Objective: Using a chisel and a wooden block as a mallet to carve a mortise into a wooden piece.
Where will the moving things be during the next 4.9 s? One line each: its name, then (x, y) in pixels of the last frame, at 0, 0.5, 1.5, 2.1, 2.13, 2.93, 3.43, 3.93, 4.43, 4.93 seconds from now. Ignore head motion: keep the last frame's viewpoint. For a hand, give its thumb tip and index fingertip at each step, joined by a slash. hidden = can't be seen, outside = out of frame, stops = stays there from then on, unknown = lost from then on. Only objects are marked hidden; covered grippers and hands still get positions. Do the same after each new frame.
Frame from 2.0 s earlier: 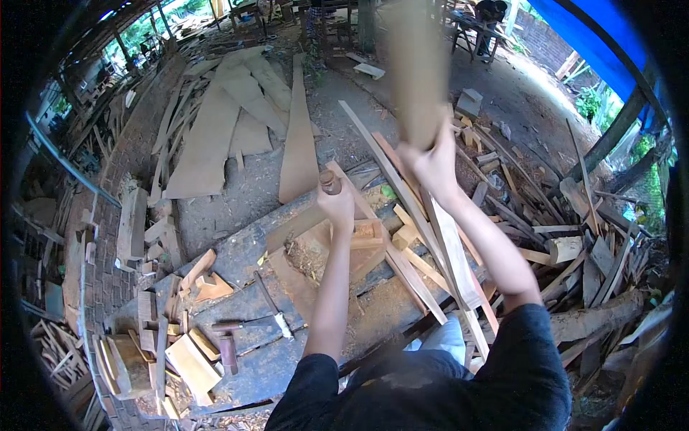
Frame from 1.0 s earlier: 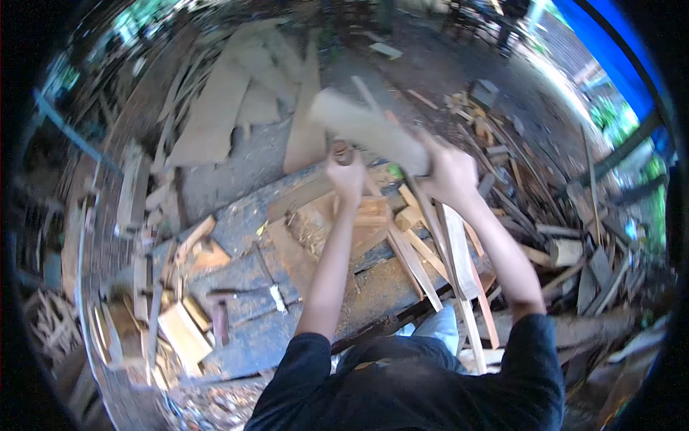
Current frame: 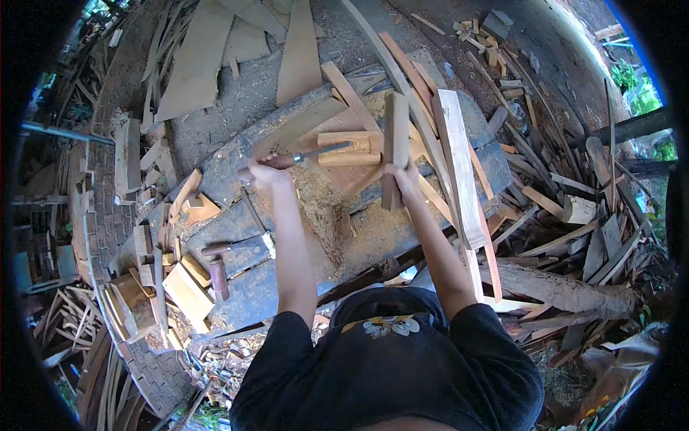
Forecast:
wood-handled chisel: (289, 161) (199, 355) (272, 146) (295, 130) (295, 131) (294, 136) (305, 134) (297, 127) (286, 116) (290, 111)
long wooden mallet block: (395, 145) (434, 216) (434, 220) (433, 222) (432, 223) (432, 222) (432, 221) (433, 217) (424, 50) outside
left hand: (250, 152)/(253, 156) outside/(321, 329) (215, 121)/(231, 136) (260, 108)/(261, 106) (259, 108)/(260, 106) (255, 111)/(250, 118) (274, 110)/(275, 120) (272, 103)/(276, 112) (288, 95)/(286, 100) (298, 93)/(292, 92)
right hand: (384, 168)/(393, 154) (423, 237)/(434, 229) (420, 242)/(440, 229) (420, 245)/(439, 233) (420, 245)/(439, 233) (420, 243)/(439, 231) (420, 243)/(440, 231) (422, 238)/(440, 227) (463, 108)/(475, 62) outside

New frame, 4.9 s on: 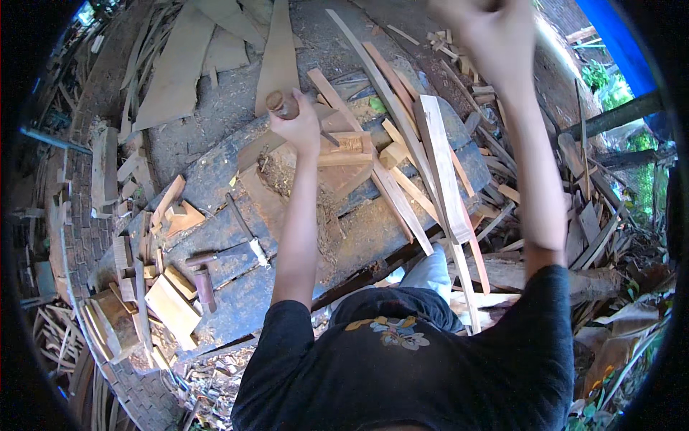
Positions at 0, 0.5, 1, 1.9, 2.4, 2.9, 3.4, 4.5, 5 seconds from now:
wood-handled chisel: (291, 110) (289, 113) (288, 108) (299, 105) (306, 95) (301, 100) (295, 104) (290, 132) (271, 156)
long wooden mallet block: (487, 5) (405, 43) (344, 70) (360, 29) (466, 50) (405, 71) (367, 65) (376, 135) (370, 134)
left hand: (299, 93)/(293, 92) (295, 95)/(292, 99) (294, 91)/(291, 95) (304, 88)/(300, 94) (309, 87)/(304, 87) (311, 87)/(304, 83) (304, 89)/(297, 87) (261, 112)/(260, 118) (230, 151)/(229, 156)
right hand: outside outside (395, 30)/outside (418, 40)/outside outside (421, 46)/(441, 2) (421, 60)/(395, 10) (364, 160)/(387, 146) (360, 159)/(386, 144)

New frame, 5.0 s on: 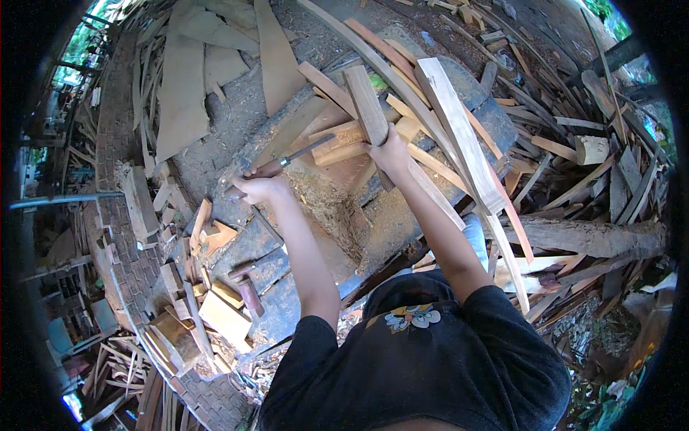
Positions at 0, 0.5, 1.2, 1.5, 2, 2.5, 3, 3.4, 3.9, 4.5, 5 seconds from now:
wood-handled chisel: (274, 167) (276, 148) (282, 139) (281, 132) (288, 113) (288, 114) (275, 108) (282, 104) (286, 105) (285, 107) (293, 97)
long wooden mallet block: (370, 116) (366, 113) (358, 124) (400, 65) (274, 65) (275, 44) (308, 36) (336, 31) (371, 28) (317, 24) outside
left hand: (232, 175)/(235, 178) (232, 138)/(234, 143) (245, 126)/(247, 130) (257, 111)/(267, 120) (286, 94)/(285, 101) (290, 92)/(287, 98) (289, 90)/(286, 90) (284, 91)/(284, 98) (291, 88)/(289, 92) (292, 88)/(288, 89) (302, 82)/(292, 81)
right hand: (366, 146)/(391, 122) (364, 148)/(389, 124) (365, 160)/(379, 134) (399, 113)/(413, 82) (344, 40)/(320, 2) (362, 4)/outside unknown

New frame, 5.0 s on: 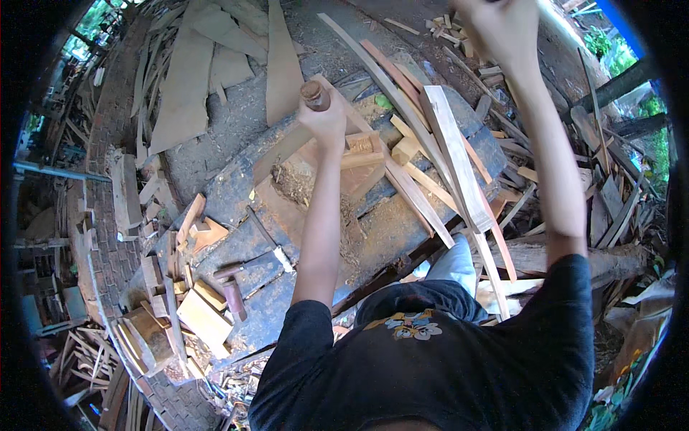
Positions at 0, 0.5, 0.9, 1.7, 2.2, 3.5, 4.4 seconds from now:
wood-handled chisel: (319, 101) (314, 104) (302, 112) (296, 178) (290, 157) (302, 142) (299, 132)
long wooden mallet block: (490, 3) (423, 46) (396, 67) (384, 153) (425, 219) (424, 221) (430, 127)
left hand: (329, 89)/(320, 86) (327, 91)/(319, 89) (312, 98)/(307, 98) (258, 182)/(264, 186) (252, 142)/(250, 141) (273, 121)/(271, 125) (283, 106)/(289, 117)
right hand: (453, 4)/outside (420, 18)/outside (415, 111)/(418, 69) (378, 173)/(383, 155) (416, 234)/(430, 224) (416, 237)/(430, 225) (424, 156)/(437, 131)

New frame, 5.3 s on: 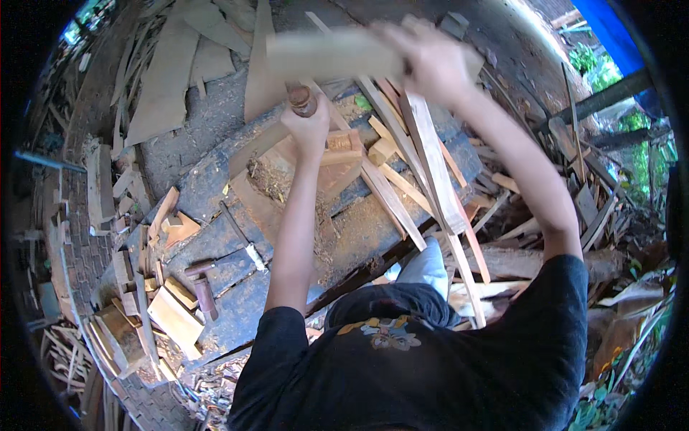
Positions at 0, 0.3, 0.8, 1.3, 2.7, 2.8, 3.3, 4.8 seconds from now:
wood-handled chisel: (306, 106) (310, 102) (310, 97) (314, 91) (302, 109) (306, 104) (319, 101) (303, 98)
long wooden mallet block: (355, 54) (352, 65) (402, 43) (445, 39) (413, 161) (409, 163) (434, 155) (394, 211)
left hand: (318, 91)/(316, 95) (324, 81)/(319, 82) (330, 82)/(325, 83) (330, 80)/(325, 83) (311, 92)/(306, 102) (318, 91)/(315, 100) (331, 90)/(328, 93) (317, 83)/(315, 88)
right hand: (409, 57)/(404, 41) (418, 55)/(429, 26) (430, 55)/(431, 5) (430, 19)/outside (420, 179)/(431, 173) (421, 183)/(429, 176) (444, 189)/(443, 172) (420, 222)/(420, 206)

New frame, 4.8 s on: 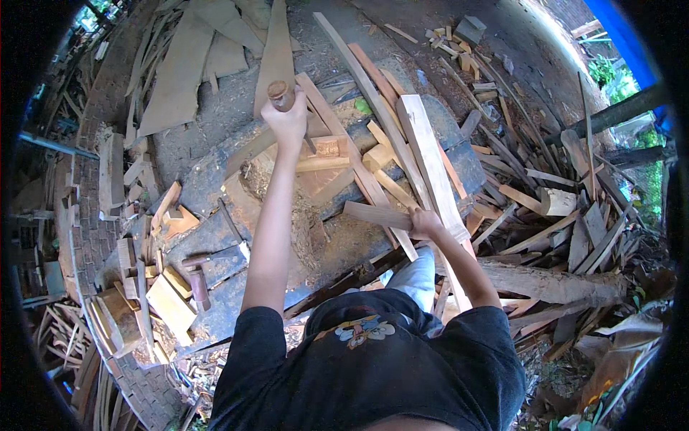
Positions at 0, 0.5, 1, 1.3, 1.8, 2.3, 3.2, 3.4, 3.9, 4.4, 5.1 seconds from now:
wood-handled chisel: (286, 105) (291, 95) (314, 95) (297, 100) (295, 99) (294, 87) (262, 166) (251, 153) (261, 138) (268, 136) (266, 137)
long wooden mallet block: (388, 218) (575, 90) (448, 50) (335, 82) (346, 94) (331, 151) (365, 191) (366, 191) (374, 192) (374, 193) (374, 197)
left hand: (299, 90)/(298, 94) (307, 85)/(305, 91) (327, 92)/(320, 90) (318, 89)/(312, 90) (311, 89)/(304, 93) (311, 92)/(309, 95) (221, 163)/(225, 168) (207, 153)/(212, 159) (231, 115)/(233, 117) (241, 112)/(240, 114) (239, 115)/(238, 114)
right hand: (414, 231)/(415, 214) (526, 105)/(518, 75) (401, 97)/(420, 46) (383, 148)/(391, 108) (379, 155)/(391, 111) (368, 221)/(384, 190) (356, 215)/(370, 208) (357, 215)/(372, 209) (371, 232)/(394, 219) (375, 232)/(396, 221) (375, 234)/(394, 228)

